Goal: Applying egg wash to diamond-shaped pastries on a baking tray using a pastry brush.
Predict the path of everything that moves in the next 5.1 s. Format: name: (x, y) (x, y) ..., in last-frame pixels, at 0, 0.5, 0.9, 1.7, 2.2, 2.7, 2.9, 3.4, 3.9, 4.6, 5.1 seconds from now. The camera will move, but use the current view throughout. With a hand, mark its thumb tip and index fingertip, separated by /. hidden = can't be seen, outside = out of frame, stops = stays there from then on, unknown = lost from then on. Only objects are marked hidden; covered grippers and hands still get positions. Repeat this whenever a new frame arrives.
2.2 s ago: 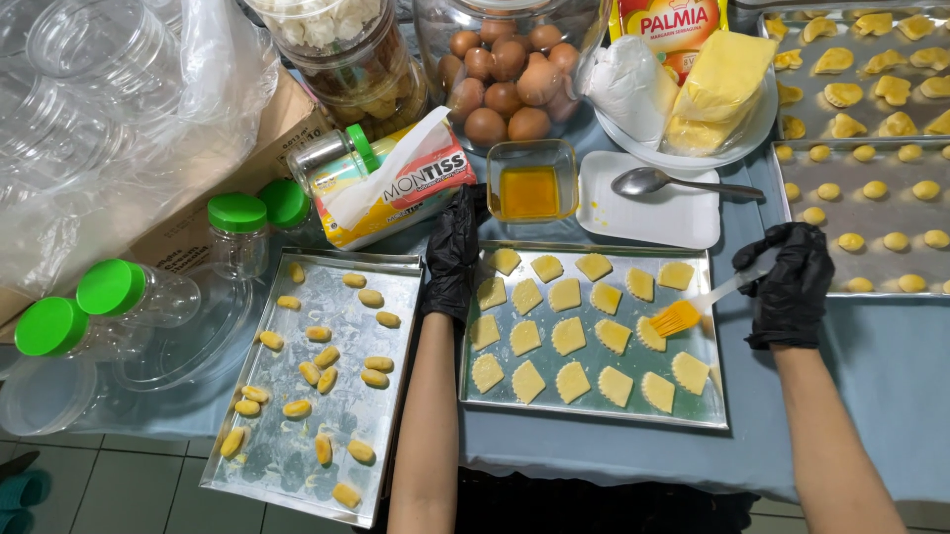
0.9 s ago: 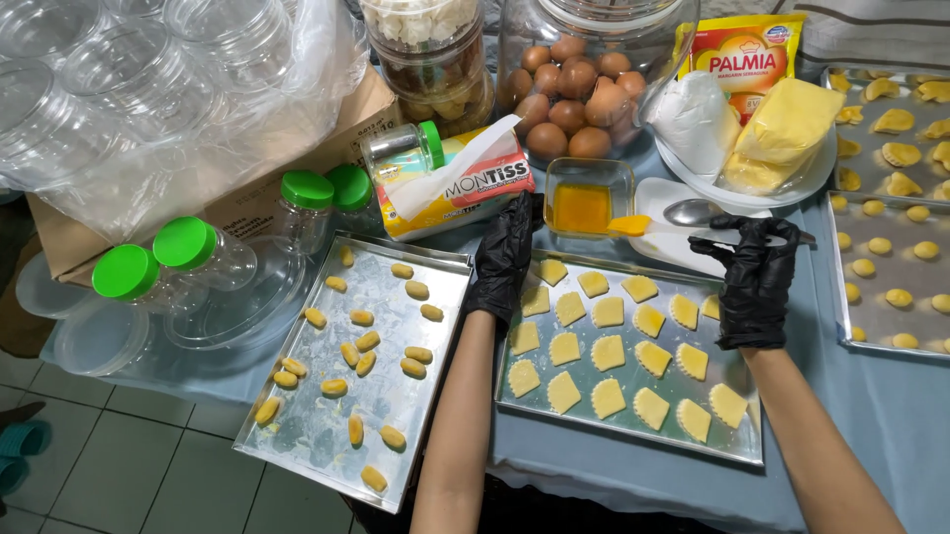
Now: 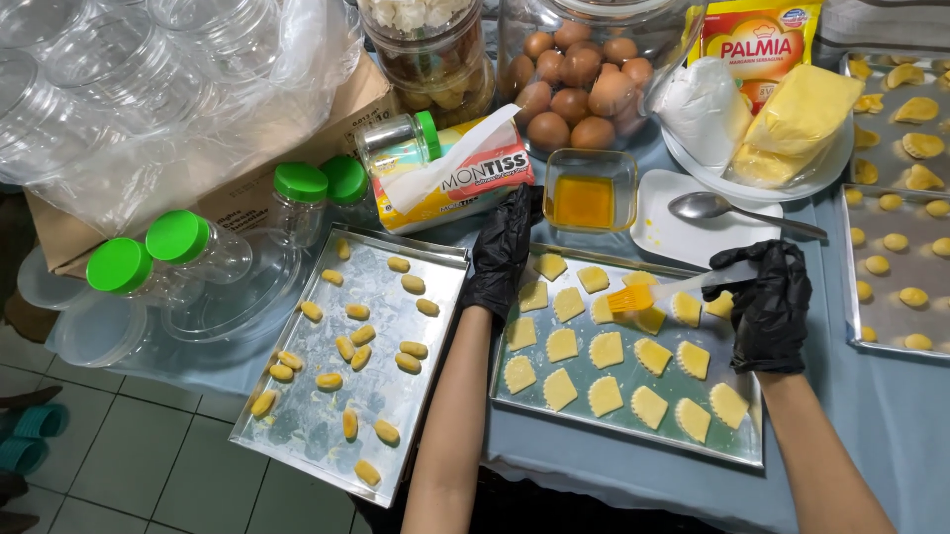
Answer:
pastry brush with orange bristles and clear handle: (669, 289) (665, 294) (670, 290) (661, 294) (668, 288) (677, 285) (662, 295) (675, 290) (680, 284) (690, 212) (651, 206)
left hand: (519, 221)/(523, 195) (518, 222)/(524, 196) (519, 221)/(524, 195) (539, 220)/(529, 193) (520, 222)/(524, 195) stops
right hand: (779, 247)/(746, 262) (757, 258)/(737, 270) (764, 270)/(745, 277) (770, 265)/(751, 270) (758, 251)/(742, 258) (779, 248)/(756, 255) (752, 252)/(730, 261) (768, 247)/(748, 255) (788, 248)/(764, 257) (820, 209)/(789, 209) (751, 208)/(732, 212)

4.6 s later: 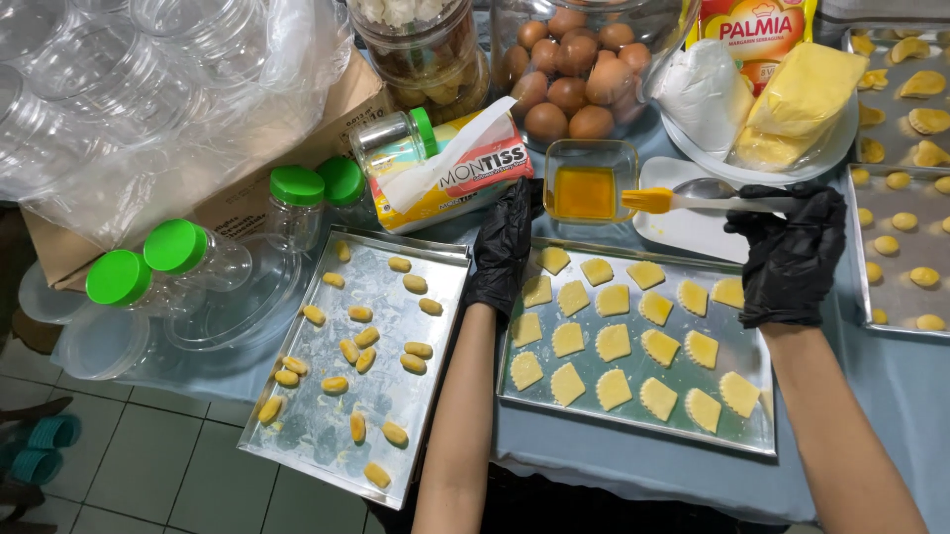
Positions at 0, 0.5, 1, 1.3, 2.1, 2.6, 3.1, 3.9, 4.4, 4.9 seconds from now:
pastry brush with orange bristles and clear handle: (689, 202) (648, 197) (656, 281) (673, 271) (663, 271) (671, 273) (710, 229) (669, 206) (682, 282) (677, 313)
right hand: (822, 194)/(790, 194) (751, 195)/(731, 200) (743, 226)/(725, 238) (775, 216)/(749, 231) (757, 228)/(738, 237) (768, 225)/(748, 232) (830, 214)/(795, 217) (779, 210)/(762, 206) (795, 235)/(766, 244) (776, 258)/(752, 267)

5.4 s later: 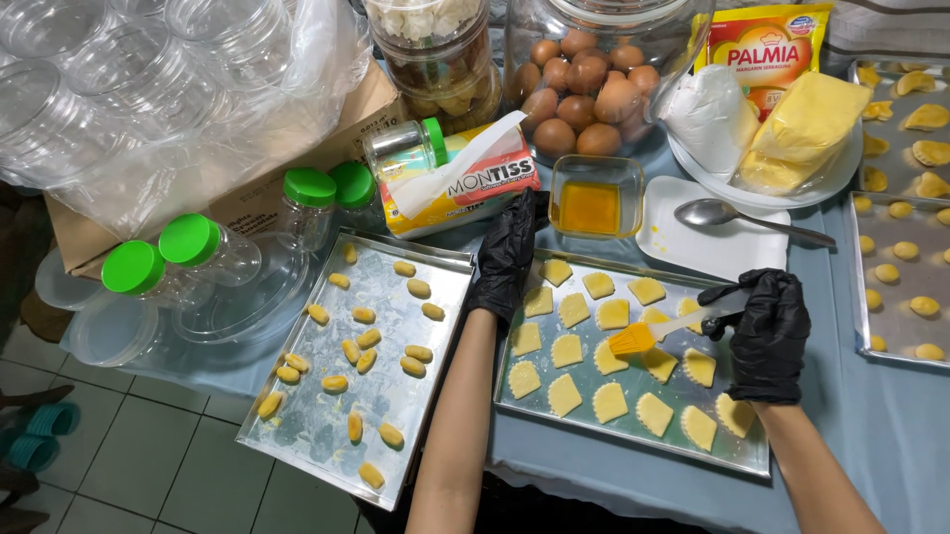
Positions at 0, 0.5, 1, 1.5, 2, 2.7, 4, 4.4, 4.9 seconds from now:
pastry brush with orange bristles and clear handle: (669, 326) (671, 328) (691, 318) (671, 222) (667, 231) (671, 319) (653, 222) (668, 230) (719, 332)
left hand: (526, 223)/(527, 195) (526, 220)/(528, 193) (524, 205)/(536, 191) (527, 220)/(529, 193) (526, 208)/(531, 189) (527, 223)/(529, 197) (527, 224)/(533, 197) (528, 225)/(534, 198) (530, 202)/(542, 191)
right hand: (765, 277)/(745, 290) (767, 277)/(745, 287) (802, 268)/(776, 278) (780, 238)/(764, 240) (785, 236)/(769, 235) (737, 250)/(716, 263) (703, 237)/(683, 221) (739, 234)/(749, 237) (780, 267)/(781, 269)

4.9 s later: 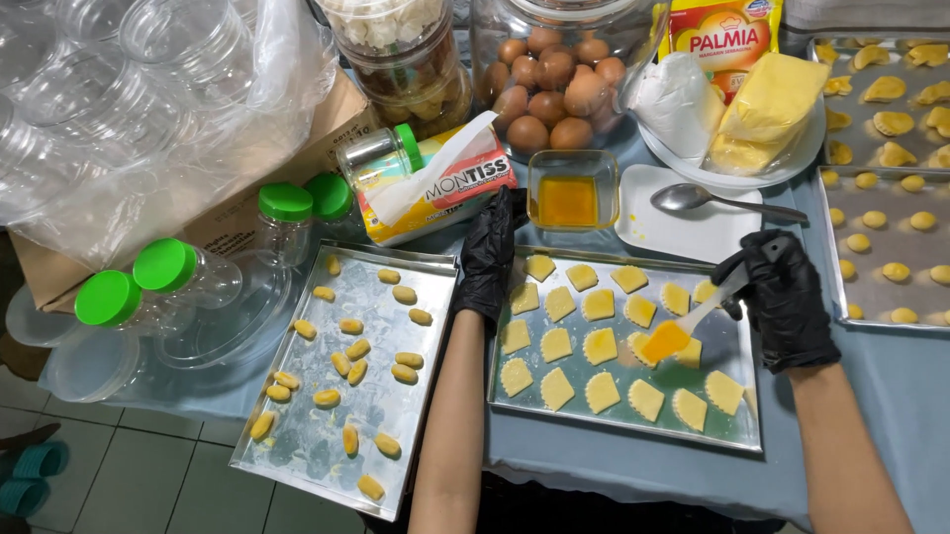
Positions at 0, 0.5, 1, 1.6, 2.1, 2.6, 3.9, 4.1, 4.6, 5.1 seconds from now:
pastry brush with orange bristles and clear handle: (696, 316) (682, 337) (679, 348) (632, 212) (605, 212) (620, 225) (669, 353) (670, 340) (672, 341) (679, 333)
left hand: (503, 202)/(516, 190) (498, 213)/(496, 192) (500, 221)/(497, 196) (505, 222)/(507, 197) (511, 221)/(510, 193) (504, 203)/(518, 189) (497, 204)/(503, 189) (497, 221)/(499, 194) stops
right hand: (749, 248)/(750, 250) (710, 274)/(706, 275) (708, 276)/(697, 285) (727, 197)/(716, 202) (660, 207)/(647, 203) (690, 236)/(680, 225) (680, 301)/(665, 293) (693, 281)/(690, 280) (695, 280)/(689, 278) (703, 271)/(698, 271)

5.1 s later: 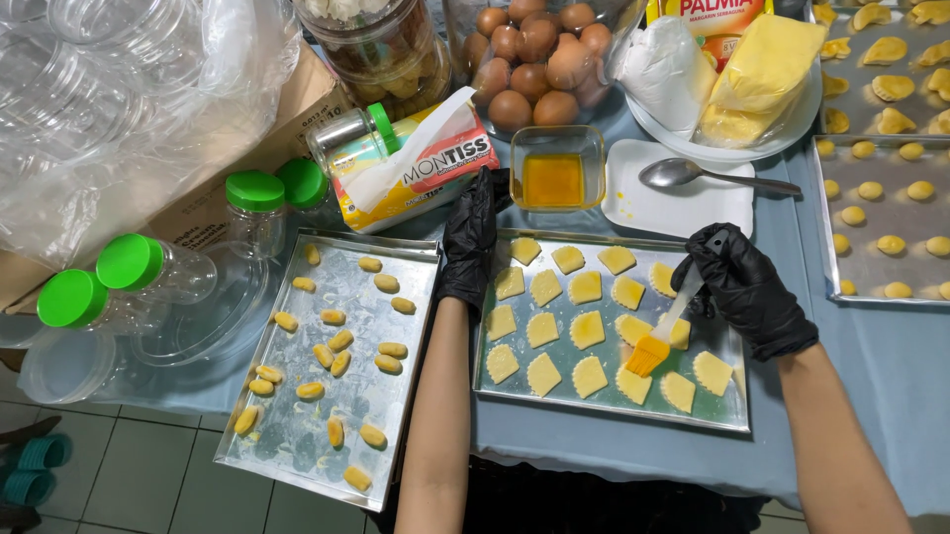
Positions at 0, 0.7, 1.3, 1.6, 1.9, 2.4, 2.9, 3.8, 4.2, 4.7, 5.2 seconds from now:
pastry brush with orange bristles and clear handle: (671, 317) (668, 337) (602, 197) (605, 206) (620, 208) (693, 291) (707, 331) (705, 332) (705, 334) (712, 326) (724, 334)
left hand: (484, 198)/(480, 174) (481, 194)/(483, 173) (504, 200)/(500, 169) (505, 203)/(499, 174) (491, 202)/(491, 173) (482, 185)/(500, 173) (482, 206)/(482, 176) (482, 208)/(480, 180) (481, 206)/(479, 178) (481, 205)/(479, 177) (476, 211)/(478, 182)
right hand: (696, 253)/(691, 253) (675, 270)/(666, 275) (640, 177)/(634, 178) (655, 197)/(643, 197) (691, 220)/(678, 205) (759, 213)/(737, 237) (736, 261)/(715, 260) (733, 262)/(718, 262) (729, 265)/(711, 263) (746, 259)/(727, 256) (756, 264)/(737, 259)

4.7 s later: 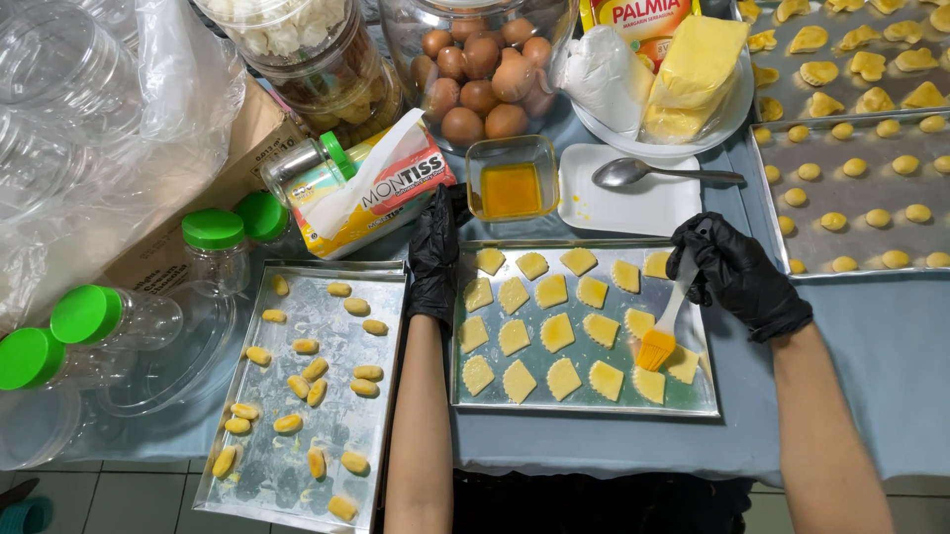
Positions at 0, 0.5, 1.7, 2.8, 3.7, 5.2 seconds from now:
pastry brush with orange bristles and clear handle: (671, 311) (682, 318) (669, 331) (584, 198) (698, 306) (705, 300)
right hand: (694, 244)/(677, 243) (702, 248)/(686, 245) (680, 265)/(655, 262) (671, 201)/(655, 195) (710, 232)/(695, 233) (721, 213)/(707, 226)

